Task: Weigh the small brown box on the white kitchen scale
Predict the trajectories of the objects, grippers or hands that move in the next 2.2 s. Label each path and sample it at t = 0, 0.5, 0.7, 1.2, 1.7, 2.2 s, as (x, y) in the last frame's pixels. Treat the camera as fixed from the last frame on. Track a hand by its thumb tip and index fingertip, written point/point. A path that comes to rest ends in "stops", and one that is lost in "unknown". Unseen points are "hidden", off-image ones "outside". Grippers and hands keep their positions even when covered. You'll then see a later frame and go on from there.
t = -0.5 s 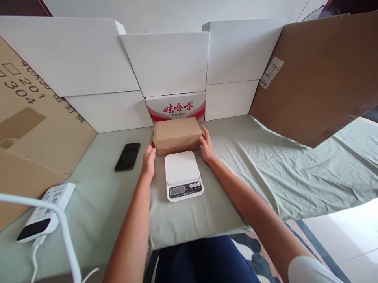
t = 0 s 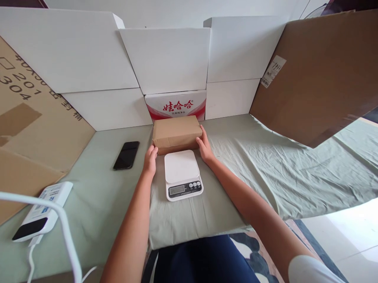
small brown cardboard box: (177, 134) (177, 128) (177, 140) (179, 153) stops
left hand: (157, 147)/(161, 143) (155, 149)/(157, 141) (154, 166)/(154, 152) (153, 183)/(152, 164) (146, 181)/(140, 163) (146, 181)/(142, 164)
right hand: (196, 136)/(199, 125) (200, 138)/(204, 120) (207, 154)/(210, 132) (209, 165)/(211, 142) (222, 154)/(225, 136) (217, 156)/(215, 139)

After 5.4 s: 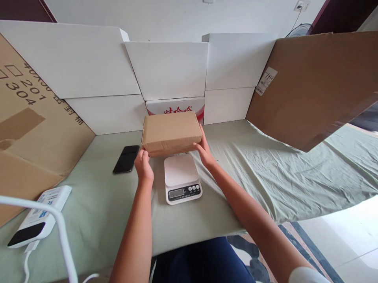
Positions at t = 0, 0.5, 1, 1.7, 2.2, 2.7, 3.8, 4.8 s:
small brown cardboard box: (172, 134) (179, 161) (179, 158) (180, 157) (176, 131) (177, 139) stops
right hand: (195, 141)/(199, 124) (207, 173)/(210, 150) (207, 168)/(211, 147) (209, 167)/(210, 148) (199, 136)/(200, 122) (201, 140)/(208, 128) (197, 143)/(201, 130) (194, 145)/(198, 130)

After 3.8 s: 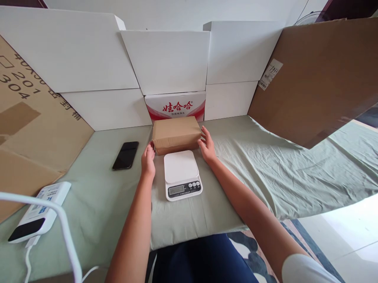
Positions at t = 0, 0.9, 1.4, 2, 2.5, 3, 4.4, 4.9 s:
small brown cardboard box: (177, 135) (177, 135) (176, 130) (181, 154) (180, 155) (180, 154) (178, 133) (178, 134)
right hand: (198, 139)/(201, 126) (194, 141)/(198, 126) (197, 144)/(206, 126) (207, 171)/(218, 150) (209, 171)/(218, 149) (213, 167)/(220, 145) (197, 139)/(202, 126) (200, 138)/(205, 127)

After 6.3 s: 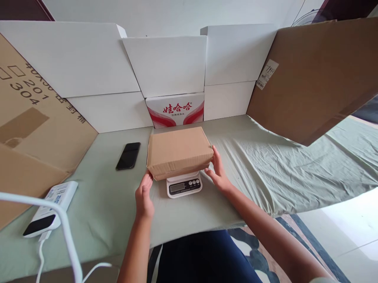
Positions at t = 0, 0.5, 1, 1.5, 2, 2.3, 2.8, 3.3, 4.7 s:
small brown cardboard box: (179, 153) (180, 152) (176, 138) (176, 134) (177, 135) (177, 135) (177, 133) (180, 151) (179, 130)
left hand: (143, 184)/(149, 169) (141, 184)/(147, 167) (146, 161)/(148, 148) (150, 146)/(156, 140) (139, 146)/(146, 140) (148, 145)/(156, 140) (149, 156)/(153, 144) (147, 184)/(152, 167) (154, 144)/(159, 141)
right hand: (207, 167)/(213, 145) (208, 166)/(214, 144) (203, 148)/(205, 130) (198, 136)/(197, 127) (201, 135)/(203, 125) (196, 137)/(198, 125) (199, 142)/(204, 126) (208, 166)/(210, 145) (200, 137)/(201, 124)

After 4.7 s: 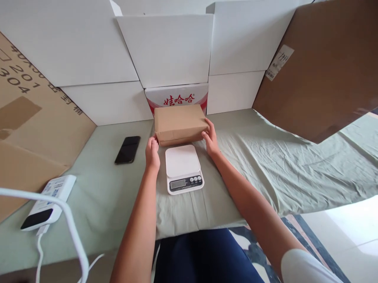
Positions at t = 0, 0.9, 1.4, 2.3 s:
small brown cardboard box: (181, 125) (179, 130) (178, 135) (181, 147)
left hand: (153, 139)/(159, 137) (152, 140)/(158, 137) (147, 162)/(151, 147) (139, 182)/(142, 161)
right hand: (203, 133)/(204, 119) (201, 134)/(203, 121) (206, 148)/(211, 128) (219, 157)/(223, 136)

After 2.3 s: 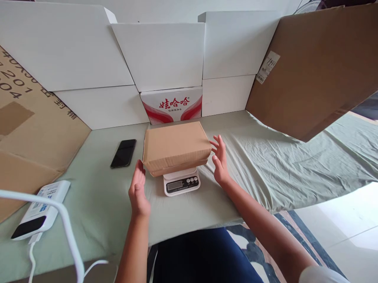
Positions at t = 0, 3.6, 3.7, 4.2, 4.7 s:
small brown cardboard box: (177, 148) (175, 127) (174, 126) (178, 149) (177, 150)
left hand: (136, 183)/(139, 162) (151, 143)/(154, 138) (149, 144)/(153, 138) (144, 182)/(149, 164) (141, 177)/(146, 161)
right hand: (213, 156)/(218, 136) (192, 138)/(200, 120) (194, 139)/(203, 119) (206, 164)/(213, 142) (210, 156)/(215, 136)

